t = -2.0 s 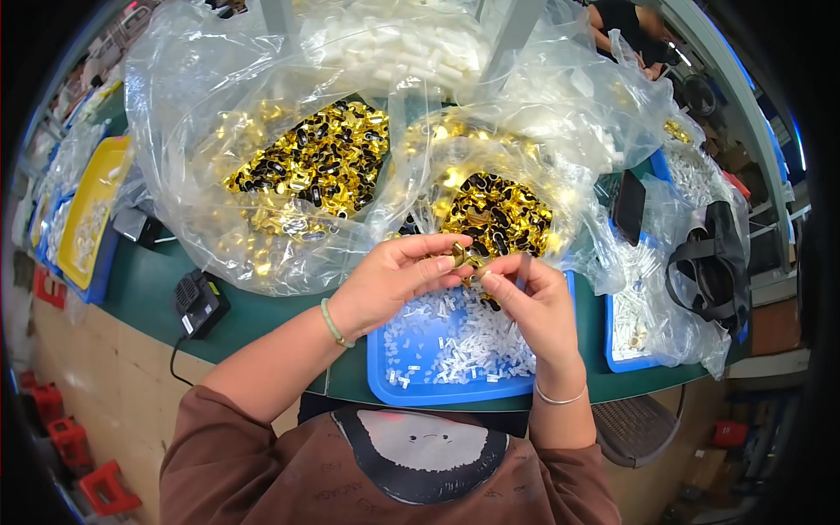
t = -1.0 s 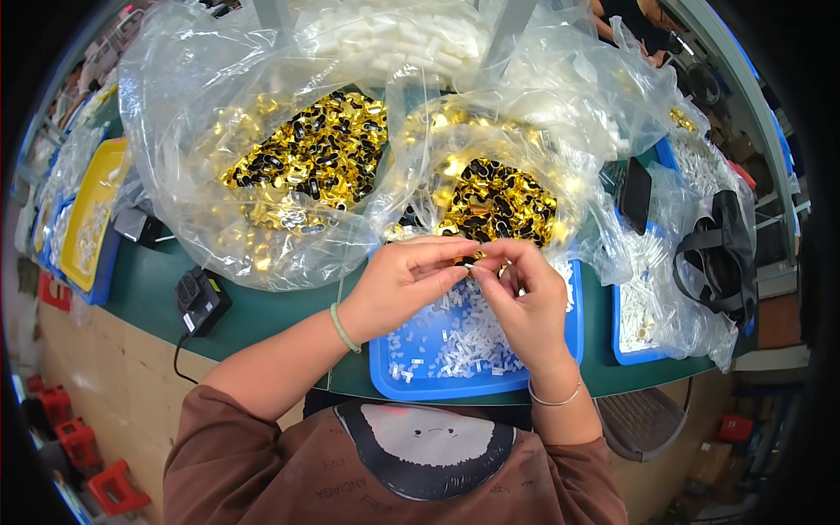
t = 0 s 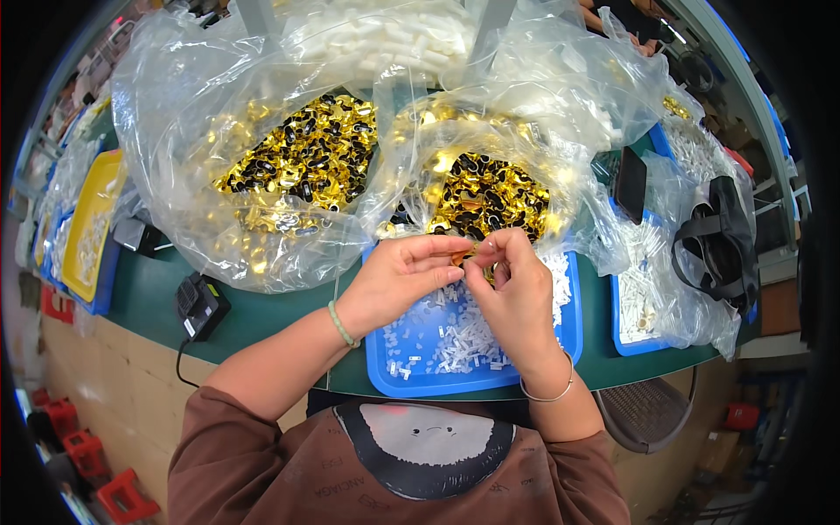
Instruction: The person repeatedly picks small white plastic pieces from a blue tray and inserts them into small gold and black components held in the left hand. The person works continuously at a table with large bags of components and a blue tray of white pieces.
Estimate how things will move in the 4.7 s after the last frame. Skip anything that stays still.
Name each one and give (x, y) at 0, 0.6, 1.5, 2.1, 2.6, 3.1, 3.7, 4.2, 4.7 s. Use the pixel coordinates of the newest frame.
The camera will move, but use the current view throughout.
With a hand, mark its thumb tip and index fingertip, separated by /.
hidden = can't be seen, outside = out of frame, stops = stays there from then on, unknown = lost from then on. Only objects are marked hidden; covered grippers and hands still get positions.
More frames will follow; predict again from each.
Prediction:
metal tweezers: (491, 266) (494, 264) (557, 277) (540, 261) (545, 264) (510, 277) (500, 269) (511, 270) (558, 252)
small gold and black component: (463, 257) (461, 256) (459, 262) (447, 251) (450, 252) (443, 248) (445, 241) (445, 241) hidden
left hand: (456, 272)/(467, 244) (447, 259)/(459, 245) (449, 262)/(465, 250) (440, 251)/(465, 237) (441, 251)/(462, 237) (437, 243)/(456, 234) (431, 238)/(457, 227) (434, 239)/(458, 226) (343, 184)/(372, 154)
right hand: (473, 267)/(488, 248) (470, 273)/(472, 245) (561, 258)/(527, 245) (512, 254)/(512, 243) (512, 261)/(525, 245) (489, 275)/(495, 266) (479, 267)/(485, 257) (486, 267)/(491, 260) (545, 248)/(552, 240)

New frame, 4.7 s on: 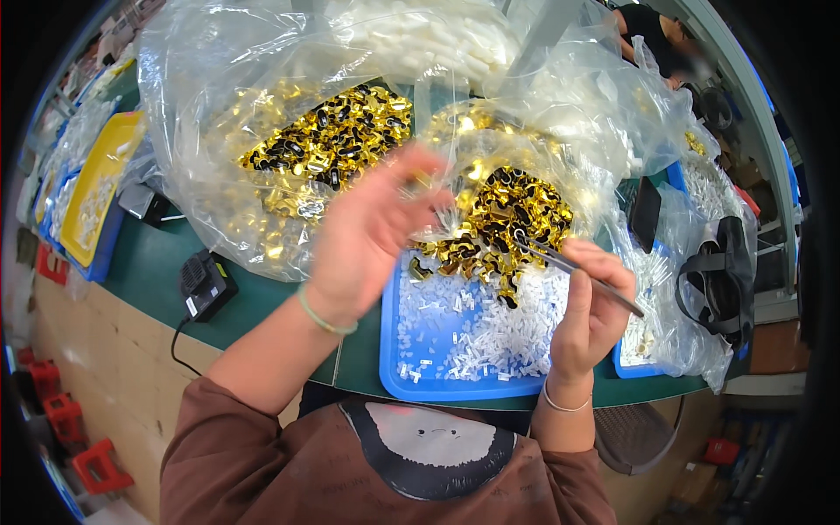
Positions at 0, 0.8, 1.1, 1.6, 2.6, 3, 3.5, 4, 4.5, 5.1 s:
metal tweezers: (581, 273) (477, 300) (493, 292) (509, 278) (501, 279) (501, 287) (495, 283) (493, 279) (493, 279) (508, 282)
small white plastic piece: hidden hidden (472, 289) (490, 271) (481, 272) (477, 277) (471, 274) hidden hidden (470, 274)
left hand: (379, 179)/(411, 152) (444, 285)/(454, 271) (442, 286)/(460, 263) (473, 279)/(493, 261) (467, 257)/(485, 249) (468, 256)/(482, 253) (467, 254)/(482, 255) (464, 259)/(479, 257) (466, 263)/(481, 263) (468, 265)/(485, 262)
right hand: (569, 268)/(578, 261) (479, 310)/(482, 299) (488, 298)/(492, 289) (500, 287)/(504, 281) (494, 281)/(501, 275) (492, 288)/(499, 280) (486, 283)/(494, 277) (483, 281)/(493, 276) (483, 280)/(494, 276) (489, 284)/(494, 264)

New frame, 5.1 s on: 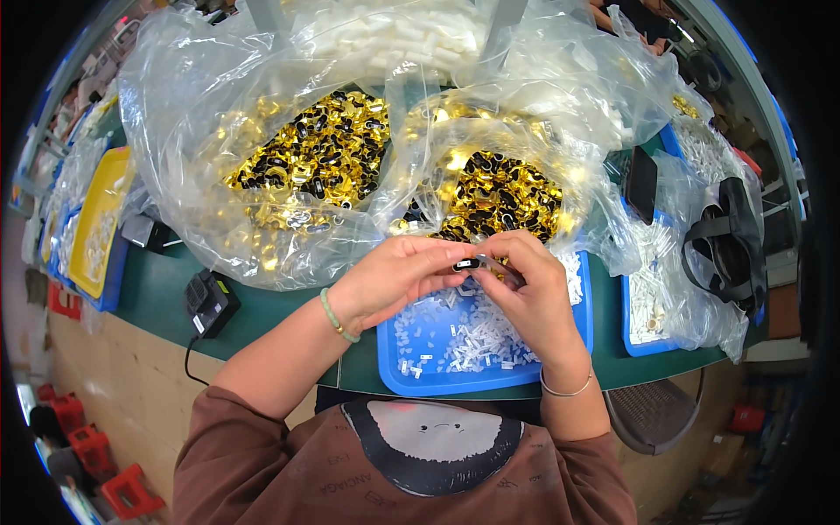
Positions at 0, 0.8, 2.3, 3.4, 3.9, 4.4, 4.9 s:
metal tweezers: (500, 269) (488, 278) (535, 256) (516, 261) (513, 265) (515, 268) hidden
small gold and black component: (466, 264) (465, 274) (464, 245) (456, 235) stops
left hand: (457, 256)/(477, 251) (455, 274)/(477, 259) (451, 250)/(471, 233) (448, 245)/(466, 224) stops
right hand: (482, 273)/(483, 252) (474, 285)/(475, 267) (553, 252)/(540, 247) (505, 264)/(509, 253) (499, 266)/(503, 255) (500, 268)/(505, 257) (522, 282)/(512, 275)

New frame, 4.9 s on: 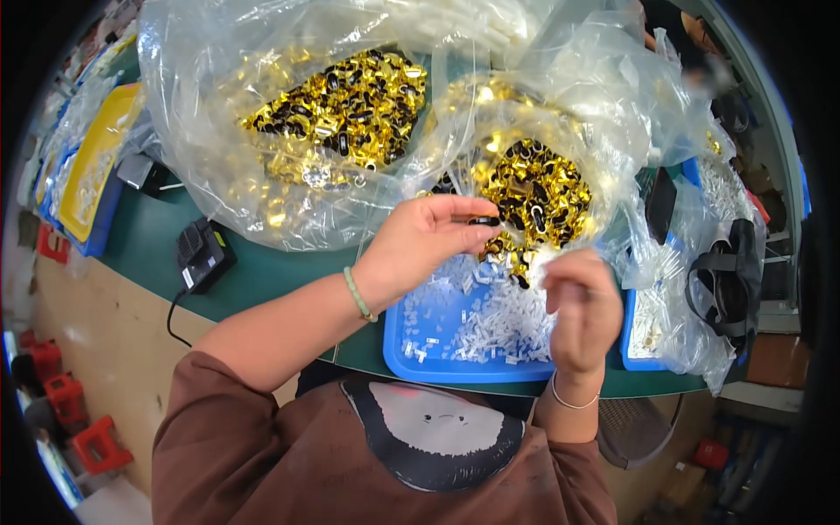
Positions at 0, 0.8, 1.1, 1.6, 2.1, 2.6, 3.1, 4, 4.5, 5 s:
metal tweezers: hidden hidden (553, 262) (548, 273) (554, 276) (547, 283) (583, 280) (498, 286) (504, 275) (546, 265)
small gold and black component: (483, 220) (487, 214) (506, 246) (505, 251) (505, 249) (502, 250) (419, 136) hidden hidden hidden
left hand: (484, 227)/(494, 209) (474, 215)/(491, 208) (500, 249)/(513, 238) (500, 256)/(506, 242) (499, 259)/(502, 243) (497, 258)/(500, 242) (383, 145)/(428, 136) (478, 262)/(493, 243) (483, 243)/(500, 225) (487, 242)/(507, 233)
right hand: (550, 279)/(543, 271) (490, 291)/(496, 281) (527, 252)/(532, 245) (524, 253)/(532, 246) (525, 257)/(535, 249) (519, 258)/(532, 250) (553, 242)/(557, 224) (501, 295)/(506, 285) (507, 282)/(510, 272) (521, 255)/(519, 242)

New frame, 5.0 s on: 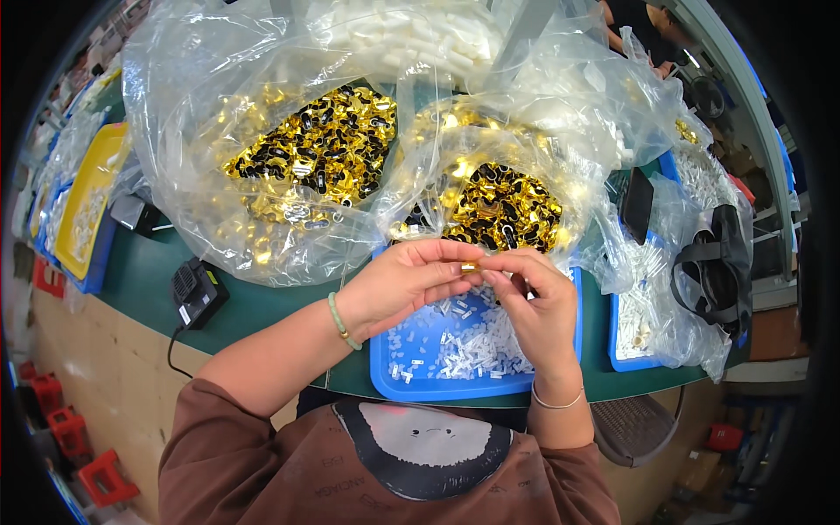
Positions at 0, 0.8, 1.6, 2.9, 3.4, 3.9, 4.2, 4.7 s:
metal tweezers: (517, 281) (516, 277) (536, 267) (535, 267) (533, 273) (512, 296) (484, 305) (517, 278)
small gold and black component: (470, 266) (474, 269) (474, 256) (479, 270) (475, 263) (462, 254) (458, 254) (471, 260)
right hand: (492, 274)/(489, 261) (494, 267)/(492, 261) (499, 266)/(496, 260) (494, 279)/(494, 275) (494, 275)/(492, 274) (497, 300)/(497, 289) (491, 311)/(492, 301) (502, 281)/(499, 267)

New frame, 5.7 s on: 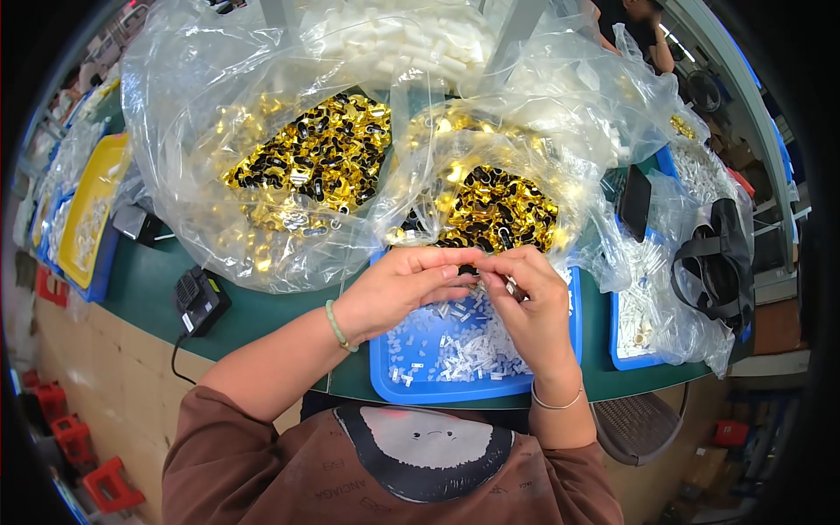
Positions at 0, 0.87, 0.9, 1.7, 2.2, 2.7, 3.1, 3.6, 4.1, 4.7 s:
metal tweezers: (513, 287) (505, 279) (505, 280) (510, 272) (498, 281) (498, 281) (499, 279) (575, 273) (554, 261) (520, 264)
small gold and black component: (467, 270) (474, 268) (475, 268) (473, 266) (463, 275) (456, 274) (456, 271) (455, 260) stops
left hand: (456, 266)/(480, 255) (463, 274)/(480, 255) (463, 274)/(480, 255) (463, 270)/(480, 251) (460, 278)/(479, 265) (454, 275)/(476, 266) (452, 268)/(473, 264) (446, 259)/(471, 245) stops
right hand: (490, 279)/(484, 263) (487, 279)/(491, 248) (487, 279)/(490, 249) (488, 277)/(492, 257) (477, 290)/(478, 268) (475, 289)/(481, 270) (483, 281)/(484, 263) (549, 261)/(532, 238) (557, 255)/(554, 248) (505, 267)/(509, 252)

